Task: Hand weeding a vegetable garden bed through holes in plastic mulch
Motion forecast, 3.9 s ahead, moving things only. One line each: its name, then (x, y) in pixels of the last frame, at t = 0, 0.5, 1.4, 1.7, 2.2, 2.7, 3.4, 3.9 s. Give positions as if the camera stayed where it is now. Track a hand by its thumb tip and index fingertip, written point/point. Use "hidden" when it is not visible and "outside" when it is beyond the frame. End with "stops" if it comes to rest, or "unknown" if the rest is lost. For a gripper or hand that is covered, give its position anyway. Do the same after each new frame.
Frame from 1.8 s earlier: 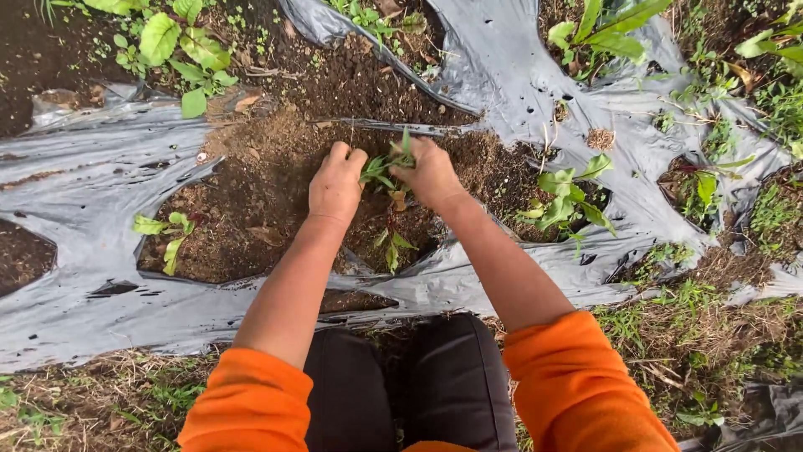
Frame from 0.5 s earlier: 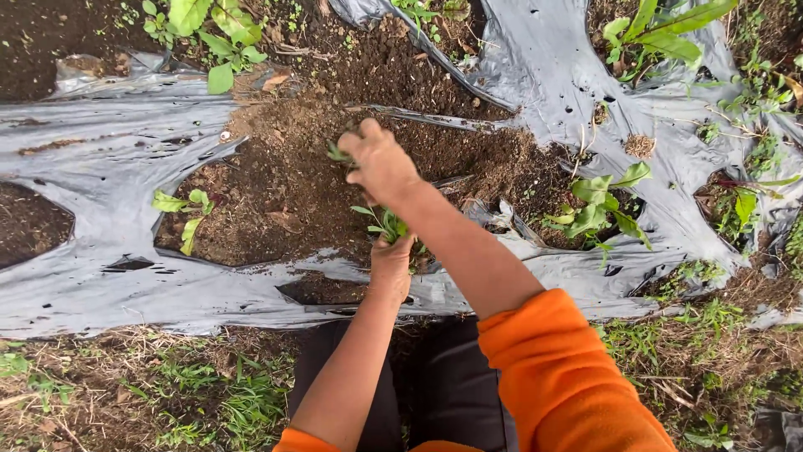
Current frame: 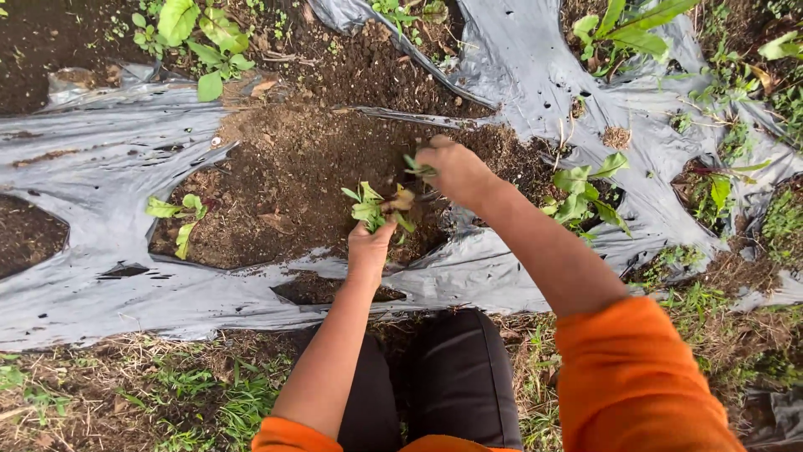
bunch of narrow-leaved green weeds: (366, 207) (380, 197) (360, 201) (372, 202) (352, 225) (380, 188) (324, 238) (309, 181)
small bunch of dark green weeds: (418, 167) (449, 178) (436, 198) (395, 153) (442, 240) (417, 230) (386, 230) (359, 230)
left hand: (395, 219)/(387, 215) (400, 207)/(395, 195) (368, 209)/(369, 199) (359, 215)/(360, 193) (361, 242)/(358, 241) (401, 207)/(393, 201) (346, 250)/(343, 250) (310, 197)/(306, 187)
right hand: (430, 180)/(423, 169) (451, 184)/(450, 178) (428, 205)/(426, 195) (408, 161)/(401, 158) (435, 251)/(435, 241) (414, 244)/(419, 233) (387, 231)/(398, 229) (353, 230)/(359, 216)

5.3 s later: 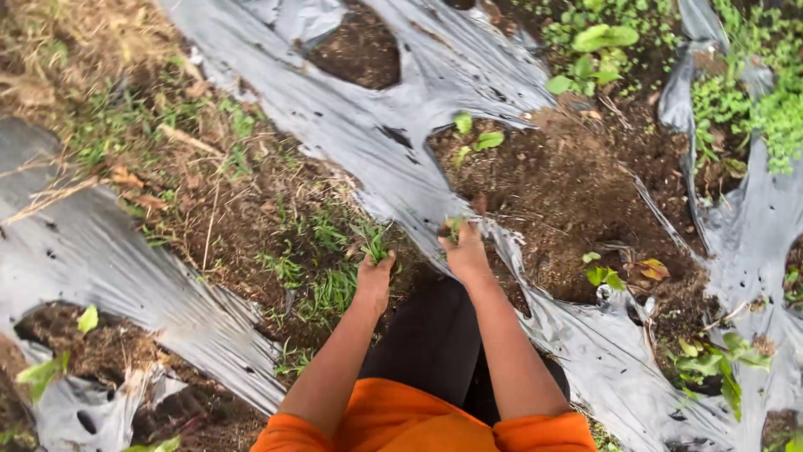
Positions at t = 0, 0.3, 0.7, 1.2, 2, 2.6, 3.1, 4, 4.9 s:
bunch of narrow-leaved green weeds: (374, 242) (309, 264) hidden hidden hidden hidden hidden hidden hidden
small bunch of dark green weeds: (453, 229) (326, 253) hidden hidden hidden hidden hidden hidden hidden
left hand: (393, 255)/(381, 247) (293, 256)/(302, 251) (315, 362)/(313, 369) (336, 335)/(335, 328) (315, 402)/(322, 385) (312, 430)/(317, 424) (298, 271)/(306, 260) (550, 40)/(556, 9) (549, 10)/outside
right hand: (441, 239)/(445, 230) (323, 268)/(323, 229) (495, 295)/(506, 289) outside (510, 420)/(518, 417) (528, 424)/(537, 418) (574, 287)/(578, 280) (612, 84)/(604, 89) (605, 112)/(612, 109)

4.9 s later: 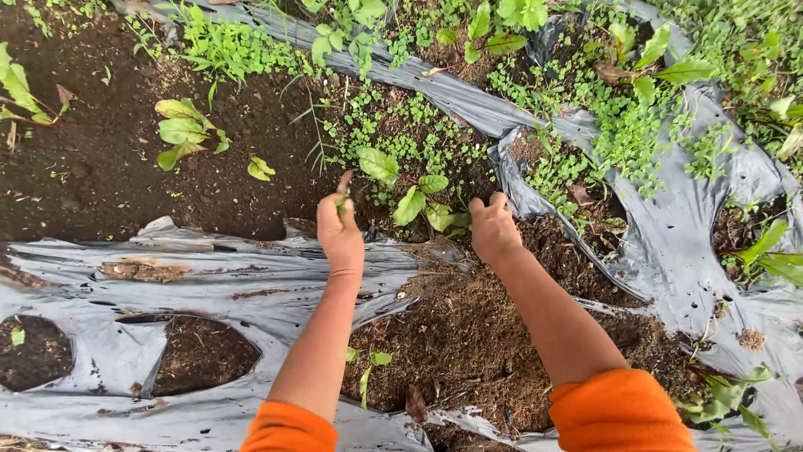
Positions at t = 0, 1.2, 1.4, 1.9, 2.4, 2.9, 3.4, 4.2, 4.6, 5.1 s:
handful of broad-leaved weeds: hidden hidden hidden (415, 173) (414, 168) (432, 201) (437, 203) (438, 200) (437, 200) (414, 157)
handful of tiny green weeds: (341, 205) (339, 175) (339, 170) (342, 204) (344, 236) (371, 211) (395, 188) (388, 167) (385, 156) (349, 224)
left hand: (357, 207)/(353, 198) (398, 166)/(400, 159) (361, 171)/(357, 166) (333, 250)/(343, 225) (336, 236)/(339, 227) (365, 205)/(380, 186) (384, 177)/(384, 174) (402, 146)/(414, 135) (379, 187)/(398, 168) (346, 239)/(344, 217)
right hand: (473, 228)/(477, 219) (487, 229)/(478, 226) (483, 228)/(477, 224) (446, 176)/(431, 160) (422, 157)/(414, 153) (446, 199)/(435, 191) (445, 203)/(438, 192) (444, 205)/(438, 189) (442, 204)/(437, 190) (442, 156)/(431, 141)

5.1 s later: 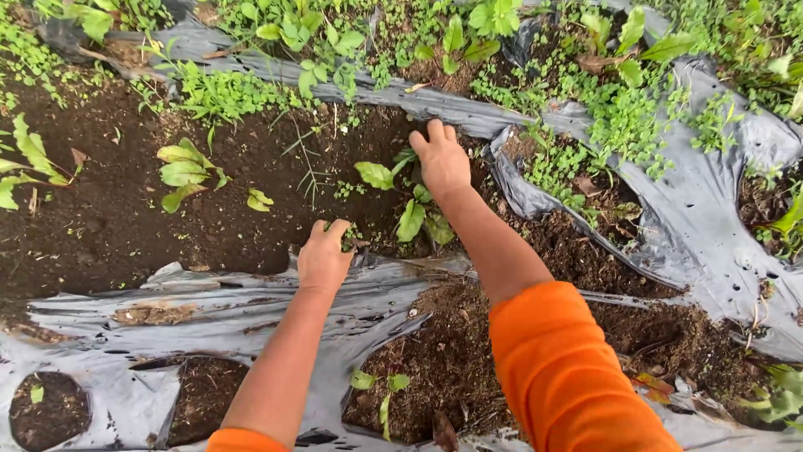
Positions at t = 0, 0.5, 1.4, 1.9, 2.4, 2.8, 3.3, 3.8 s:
handful of broad-leaved weeds: (405, 159) (405, 165) (423, 196) (432, 212) (469, 227) (455, 221) outside outside
handful of tiny green weeds: (350, 234) (352, 232) (375, 223) hidden hidden hidden outside outside
left hand: (349, 250)/(344, 227) (349, 247)/(345, 225) (372, 229)/(369, 216) (405, 232)/(392, 209) (397, 232)/(387, 210) (462, 242)/(448, 223) outside/(493, 451) outside
right hand: (433, 155)/(420, 141) (426, 174)/(418, 166) (457, 230)/(447, 218) (437, 227)/(440, 216) (479, 237)/(475, 215) (466, 245)/(459, 225) outside outside

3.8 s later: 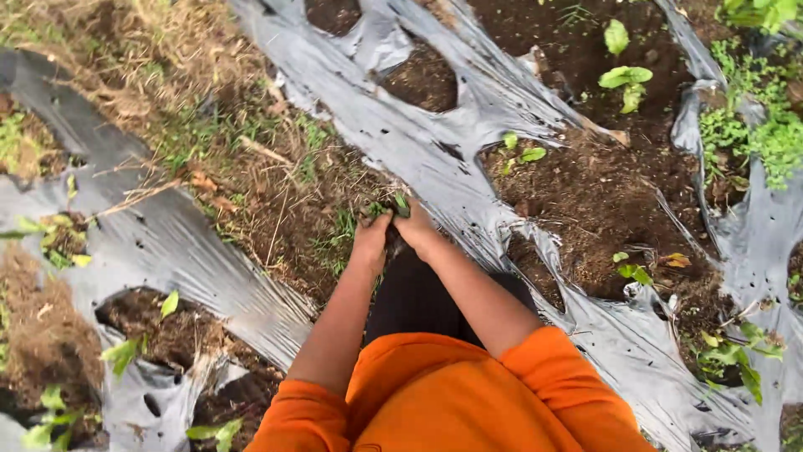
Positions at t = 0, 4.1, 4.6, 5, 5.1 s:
right hand: (392, 215)/(399, 198) outside (718, 446)/(738, 432) (718, 450)/(732, 432) (728, 451)/(738, 436)

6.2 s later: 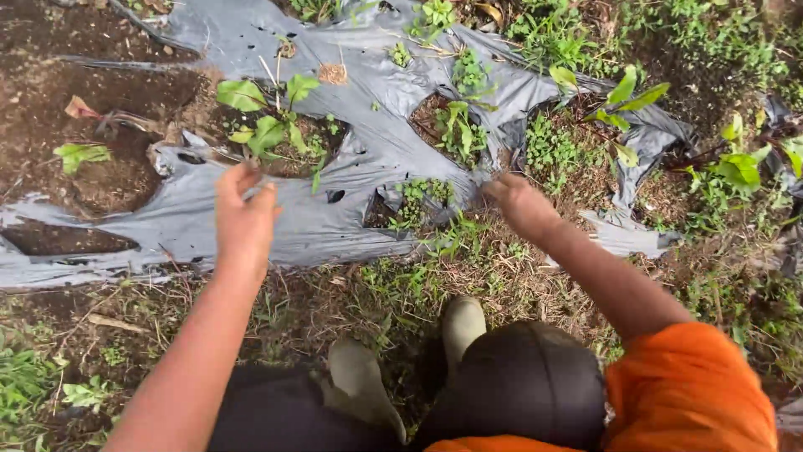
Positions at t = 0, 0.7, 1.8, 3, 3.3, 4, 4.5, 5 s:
clump of small weeds with soil: hidden hidden (419, 191) (339, 206) (389, 232) (343, 204) (386, 227) (402, 229)
tuft of grassy weeds: hidden (506, 221) (440, 194) (441, 191) (442, 190) hidden hidden (465, 241)
left hand: (273, 191)/(251, 172) (462, 243)/(464, 233) (424, 205)/(416, 186) (353, 205)/(354, 196) (385, 237)/(384, 225) (362, 203)/(357, 198) (386, 231)/(386, 221) (412, 229)/(410, 225)
right hand: (489, 209)/(483, 203) (498, 224)/(494, 221) (447, 205)/(447, 195) (408, 213)/(405, 206) (439, 193)/(437, 186) (411, 225)/(407, 218) (416, 231)/(409, 227) (468, 243)/(463, 235)

